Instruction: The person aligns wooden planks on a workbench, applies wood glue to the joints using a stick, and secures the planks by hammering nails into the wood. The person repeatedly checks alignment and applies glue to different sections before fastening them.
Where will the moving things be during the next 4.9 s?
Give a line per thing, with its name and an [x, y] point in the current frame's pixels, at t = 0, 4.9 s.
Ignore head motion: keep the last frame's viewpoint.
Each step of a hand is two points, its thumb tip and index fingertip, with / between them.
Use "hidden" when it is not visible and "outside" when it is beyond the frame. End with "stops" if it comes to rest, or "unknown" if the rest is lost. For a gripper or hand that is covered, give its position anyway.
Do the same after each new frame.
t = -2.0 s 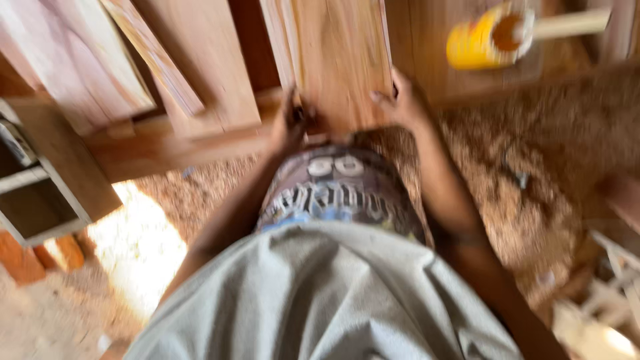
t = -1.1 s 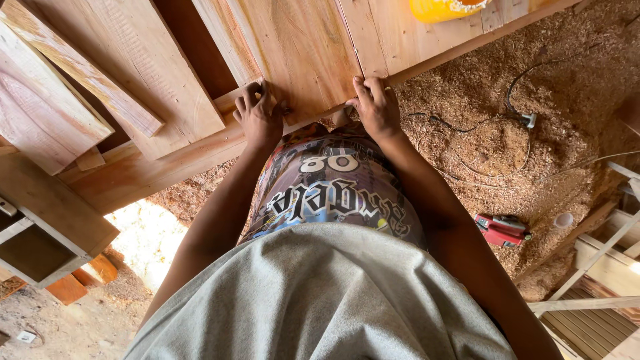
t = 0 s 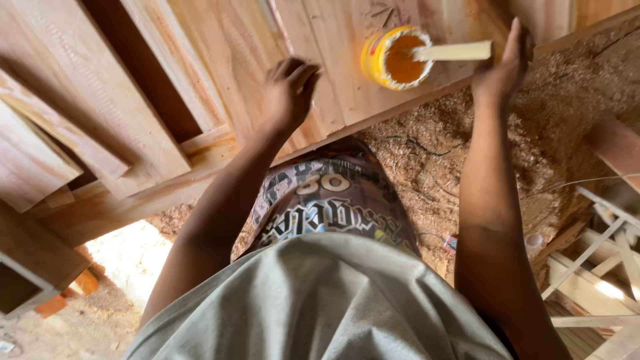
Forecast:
wide golden-brown wooden plank: [240, 55] [296, 140]
claw hammer with wooden handle: [494, 18] [365, 172]
left hand: [318, 73]/[317, 66] [277, 148]/[267, 144]
right hand: [489, 54]/[518, 20] [387, 178]/[361, 172]

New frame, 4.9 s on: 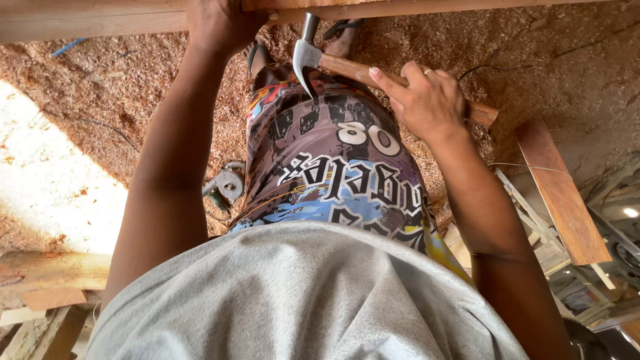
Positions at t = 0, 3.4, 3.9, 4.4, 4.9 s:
wide golden-brown wooden plank: [300, 3] outside outside outside outside
claw hammer with wooden handle: [375, 77] [453, 54] [423, 38] [418, 45] [421, 48]
left hand: [265, 12]/outside [292, 10]/outside unknown
right hand: [396, 92]/[371, 74] [442, 92]/[435, 95] [431, 80]/[428, 87] [420, 78]/[422, 86] [419, 78]/[408, 93]

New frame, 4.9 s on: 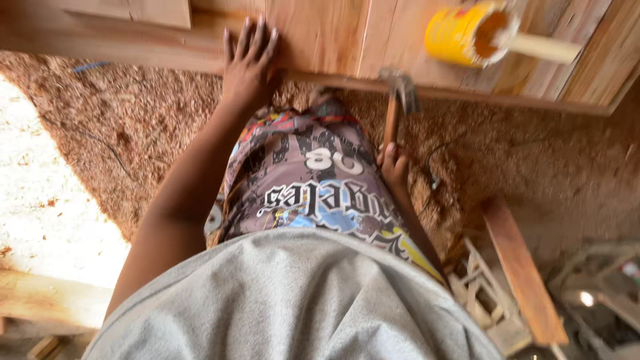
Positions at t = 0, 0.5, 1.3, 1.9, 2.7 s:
claw hammer with wooden handle: [393, 120] [375, 118] [367, 132] [389, 111] [457, 53]
left hand: [283, 74]/[274, 31] [337, 41]/[337, 21] [435, 2]/outside outside outside
right hand: [390, 142]/[381, 153] [384, 138]/[379, 146] [382, 144]/[385, 139] [399, 132]/[398, 132] [442, 73]/[435, 90]

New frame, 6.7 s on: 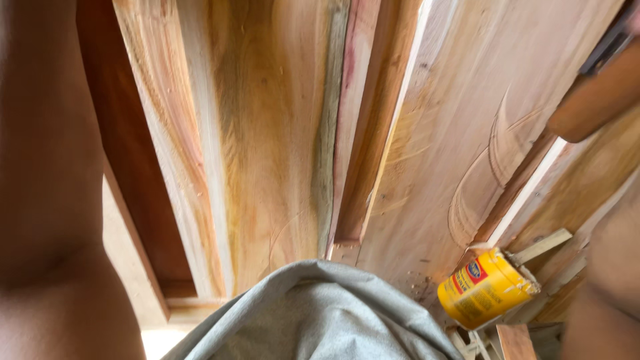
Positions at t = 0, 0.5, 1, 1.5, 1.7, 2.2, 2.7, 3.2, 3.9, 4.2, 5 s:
claw hammer with wooden handle: [598, 98] [581, 120] [439, 139] [399, 268] [348, 279] [322, 303] [320, 318] [319, 311] [370, 351] [377, 345] [370, 342]
handful of metal nails: hidden hidden hidden hidden hidden hidden hidden hidden [327, 295] [325, 310] [325, 310]
right hand: [585, 12]/[565, 14] [552, 29]/outside [427, 172]/[453, 131] [383, 293]/[407, 259] [329, 292]/[347, 264] [308, 324]/[319, 302] [303, 341]/[309, 325] [306, 329]/[311, 319] outside/[364, 345] outside/[366, 343] outside/[364, 355]

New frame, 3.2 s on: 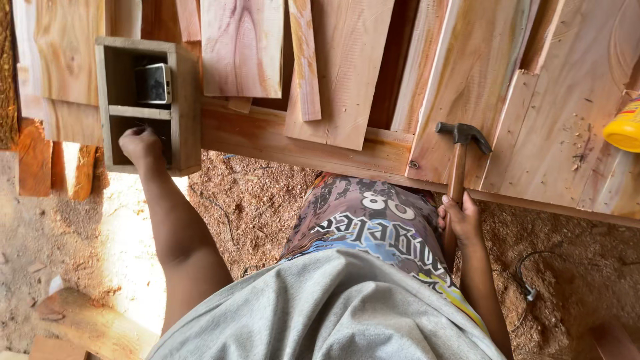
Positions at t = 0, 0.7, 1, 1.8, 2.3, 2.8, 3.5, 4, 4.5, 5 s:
claw hammer with wooden handle: [457, 178] [507, 220] [509, 227] [503, 218] [468, 194] [459, 199] [491, 189] [505, 227] [467, 194] [481, 233]
left hand: [148, 128]/[145, 124] [462, 131]/[462, 127] [440, 134]/[443, 130] [402, 145]/[405, 140] [416, 163]/[417, 154] [416, 162]/[419, 154] [416, 173]/[403, 144] [420, 175]/[403, 144] [421, 175]/[406, 144] [462, 155]/[473, 147]
right hand: [444, 198]/[445, 195] [492, 239]/[497, 224] [494, 244]/[495, 232] [486, 240]/[496, 237] [468, 224]/[479, 214] [456, 222]/[473, 211] [475, 223]/[485, 223] [472, 222]/[482, 218] [470, 222]/[485, 223] [477, 254]/[488, 263]

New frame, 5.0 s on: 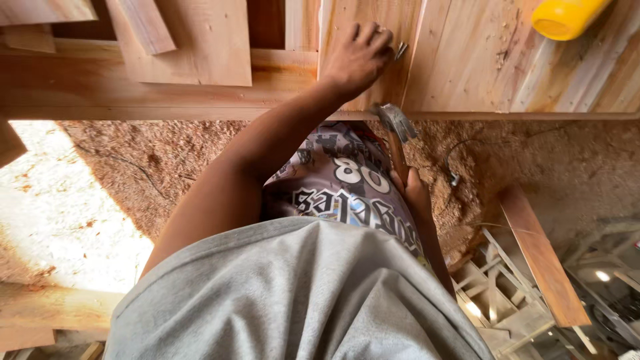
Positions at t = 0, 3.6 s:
claw hammer with wooden handle: [397, 150] [415, 59]
left hand: [373, 67]/[384, 55] [353, 20]/[356, 8]
right hand: [393, 172]/[404, 177] [405, 70]/[407, 82]

